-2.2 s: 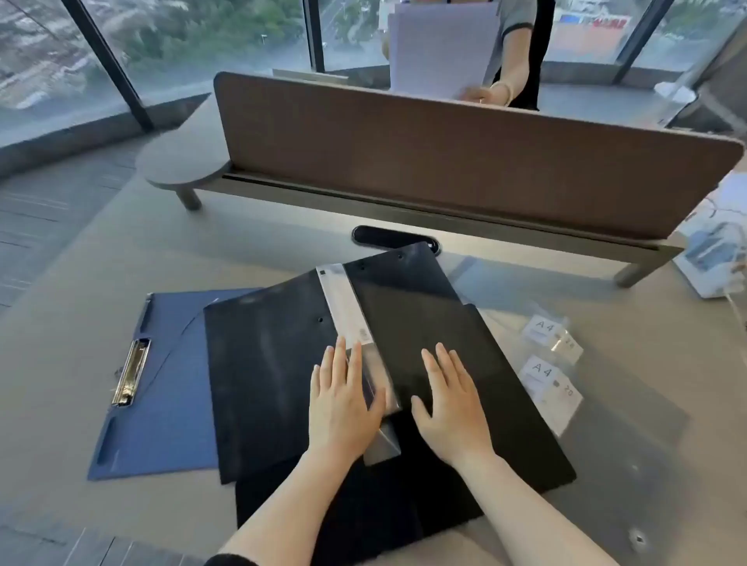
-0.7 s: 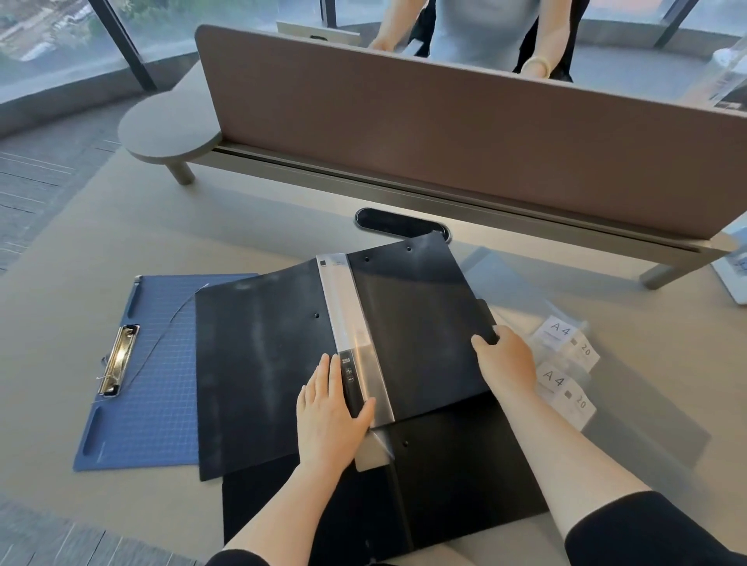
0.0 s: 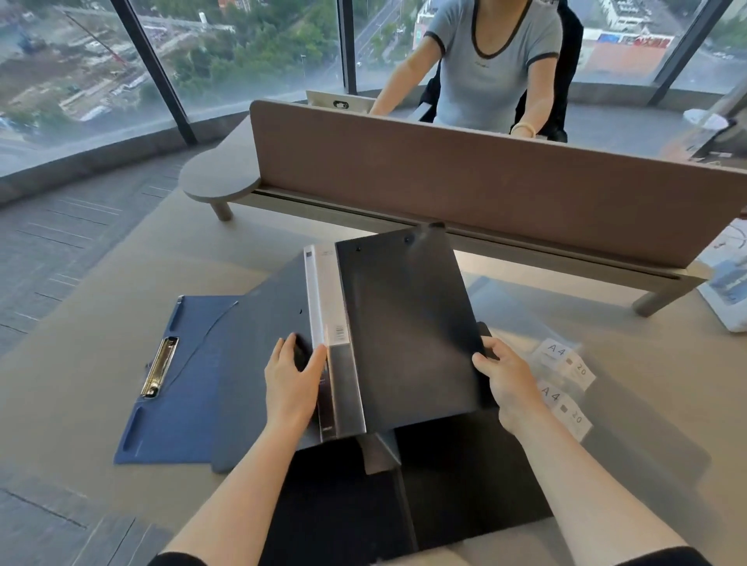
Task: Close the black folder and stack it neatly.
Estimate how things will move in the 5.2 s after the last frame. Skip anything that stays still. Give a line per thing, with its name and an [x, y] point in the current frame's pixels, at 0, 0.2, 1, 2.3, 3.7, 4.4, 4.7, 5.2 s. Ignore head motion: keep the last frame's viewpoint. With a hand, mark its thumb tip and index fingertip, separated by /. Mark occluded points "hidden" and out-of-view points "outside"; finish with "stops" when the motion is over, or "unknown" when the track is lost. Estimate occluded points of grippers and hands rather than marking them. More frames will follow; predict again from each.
black folder with clear spine label: [379, 336] [368, 322] [334, 370] [287, 400] [299, 412] stops
plain black folder: [409, 484] [409, 484] [409, 484] [409, 484] [431, 441] [480, 415] [517, 408] [613, 390]
left hand: [320, 345]/[292, 333] [293, 325]/[280, 312] [297, 365]/[290, 361] [267, 396]/[245, 375] [399, 427]/[382, 394] [382, 400]/[366, 378] [455, 374]/[426, 339] [521, 353]/[461, 310]
right hand: [476, 352]/[464, 343] [457, 343]/[445, 333] [420, 376]/[414, 367] [380, 411]/[379, 395] [519, 381]/[512, 387] [583, 344]/[567, 344] [621, 338]/[606, 335] [746, 333]/[735, 322]

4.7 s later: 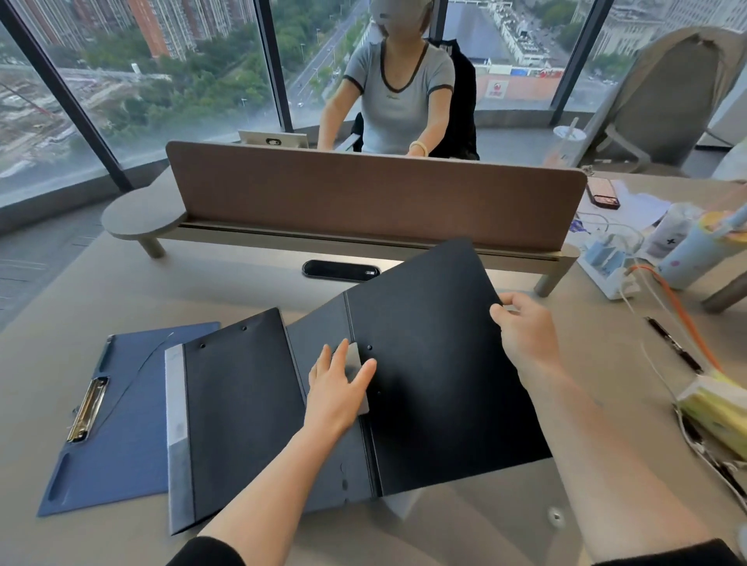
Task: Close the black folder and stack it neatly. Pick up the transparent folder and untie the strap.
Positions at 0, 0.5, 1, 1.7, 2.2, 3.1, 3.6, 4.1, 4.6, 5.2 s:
plain black folder: [420, 379] [490, 348] [418, 359] [300, 393] [227, 409] [230, 422] [215, 425] stops
transparent folder with strap: [479, 508] [479, 508] [479, 508] [479, 508] [479, 508] [479, 508] [479, 508] [479, 508] [474, 354] [492, 261]
left hand: [371, 360]/[347, 336] [411, 328]/[369, 304] [363, 345]/[365, 327] [247, 376]/[259, 369] [177, 393]/[181, 391] [174, 400]/[148, 382] [297, 380]/[298, 365] [431, 428]/[422, 390] [452, 438]/[434, 392] [450, 402]/[431, 348]
right hand: [495, 307]/[484, 307] [569, 286]/[559, 279] [483, 313]/[474, 311] [365, 378]/[359, 357] [286, 389]/[286, 369] [270, 396]/[291, 371] [364, 385]/[362, 374] [479, 383]/[483, 360] [486, 375]/[499, 357] [461, 318]/[468, 315]

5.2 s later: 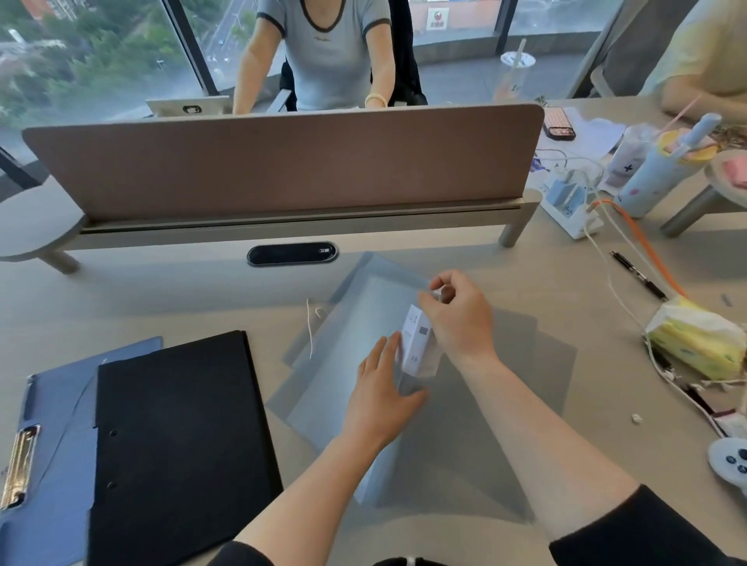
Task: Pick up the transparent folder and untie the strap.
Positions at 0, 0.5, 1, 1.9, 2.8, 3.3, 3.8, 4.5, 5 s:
transparent folder with strap: [403, 397] [331, 381] [282, 327] [291, 437] [297, 433] stops
left hand: [424, 387]/[397, 331] [337, 344]/[327, 358] [214, 285]/[207, 268] [238, 397]/[231, 407] [320, 436]/[314, 388] stops
right hand: [424, 295]/[431, 292] [344, 268]/[344, 248] [364, 291]/[357, 289] [348, 407]/[365, 417] [378, 415]/[378, 422] [323, 393]/[333, 401] [343, 392]/[343, 411] [329, 412]/[334, 415] [354, 382]/[356, 396]

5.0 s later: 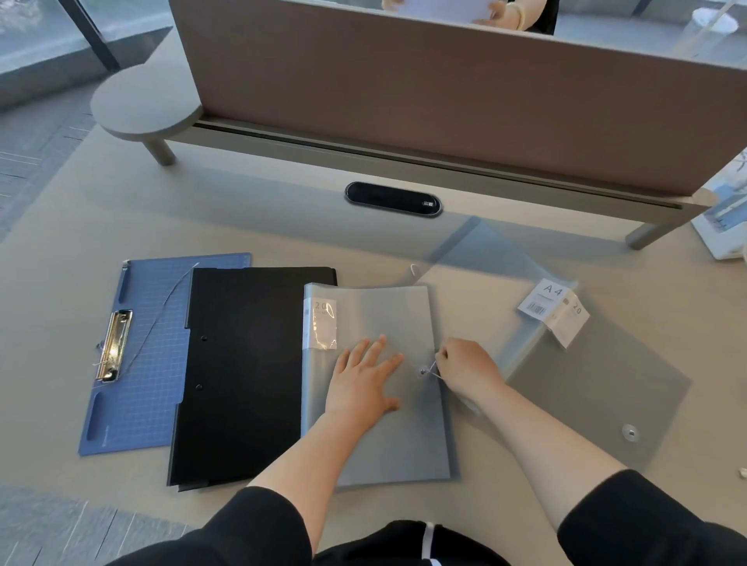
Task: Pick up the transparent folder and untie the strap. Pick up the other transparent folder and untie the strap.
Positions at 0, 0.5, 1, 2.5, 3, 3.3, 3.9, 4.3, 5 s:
transparent folder with strap: [376, 383] [376, 384] [363, 393] [259, 395] stops
transparent folder with strap: [528, 347] [528, 347] [528, 347] [519, 358] [515, 354] [528, 350] [542, 354] [514, 274] [384, 359]
left hand: [398, 397]/[400, 349] [368, 363]/[361, 327] [316, 340]/[300, 344] [520, 372]/[507, 334] [523, 361]/[512, 322] [547, 354]/[528, 305] [557, 320]/[552, 327] [498, 242]/[489, 253] [327, 306]/[327, 306]
right hand: [446, 352]/[449, 368] [448, 340]/[448, 341] [430, 370]/[420, 376] [576, 310]/[573, 301] [581, 292]/[576, 279] [599, 271]/[599, 259] [625, 237]/[642, 227] [615, 249]/[653, 223] [452, 355]/[460, 369]

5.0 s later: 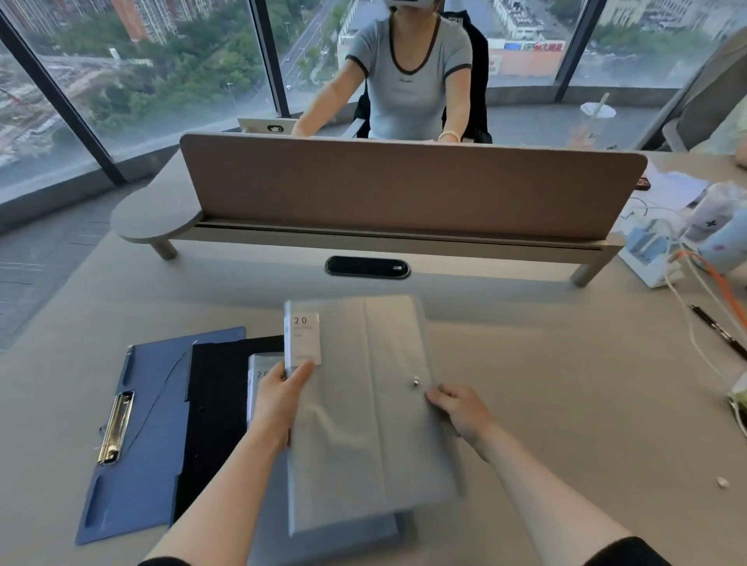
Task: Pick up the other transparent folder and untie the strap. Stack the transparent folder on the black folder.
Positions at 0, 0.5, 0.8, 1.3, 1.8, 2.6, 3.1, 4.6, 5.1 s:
transparent folder with strap: [274, 490] [274, 490] [274, 490] [274, 490] [274, 490] [274, 490] [274, 490] [286, 454] [303, 404]
transparent folder with strap: [368, 408] [355, 445] [353, 444] [357, 442] [355, 444] [354, 443] [356, 443] [301, 444] [256, 426]
left hand: [312, 363]/[312, 364] [314, 419]/[292, 391] [383, 458]/[382, 408] [390, 463]/[389, 413] [389, 460]/[374, 403] [387, 463]/[375, 403] [340, 441]/[303, 397] [262, 409]/[242, 417] [206, 401]/[206, 402]
right hand: [428, 396]/[435, 407] [409, 430]/[430, 445] [406, 430]/[426, 451] [429, 414]/[423, 427] [390, 428]/[390, 437] [402, 401]/[407, 417] [435, 415]/[429, 417] [378, 428]/[374, 433] [327, 413]/[329, 414]

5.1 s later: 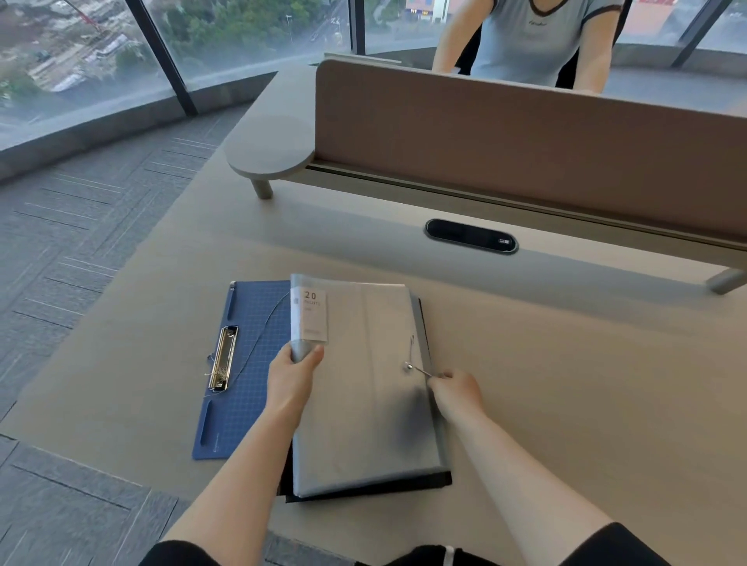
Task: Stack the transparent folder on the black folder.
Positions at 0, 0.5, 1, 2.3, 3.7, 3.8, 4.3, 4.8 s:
plain black folder: [373, 485] [373, 485] [383, 492] [262, 443] [245, 383] [277, 381] [421, 397] [454, 396]
transparent folder with strap: [426, 373] [429, 358] [436, 354] [326, 311] [395, 304] [433, 306] [602, 331] [623, 340]
transparent folder with strap: [362, 383] [363, 385] [367, 385] [268, 351] [334, 345] [367, 346] [510, 364] [536, 367]
blue clipboard: [249, 364] [249, 364] [249, 364] hidden [327, 449] [361, 450] [506, 470] [531, 466]
left hand: [322, 351]/[321, 352] [332, 366]/[311, 358] [336, 359]/[326, 373] [240, 316]/[225, 334] [298, 289]/[302, 306] [330, 289]/[337, 307] [474, 300]/[472, 320] [517, 305]/[491, 322]
right hand: [433, 383]/[432, 384] [432, 388]/[443, 388] [442, 390]/[455, 385] [327, 347]/[342, 343] [396, 332]/[391, 333] [431, 335]/[425, 331] [575, 363]/[565, 357] [595, 372]/[591, 377]

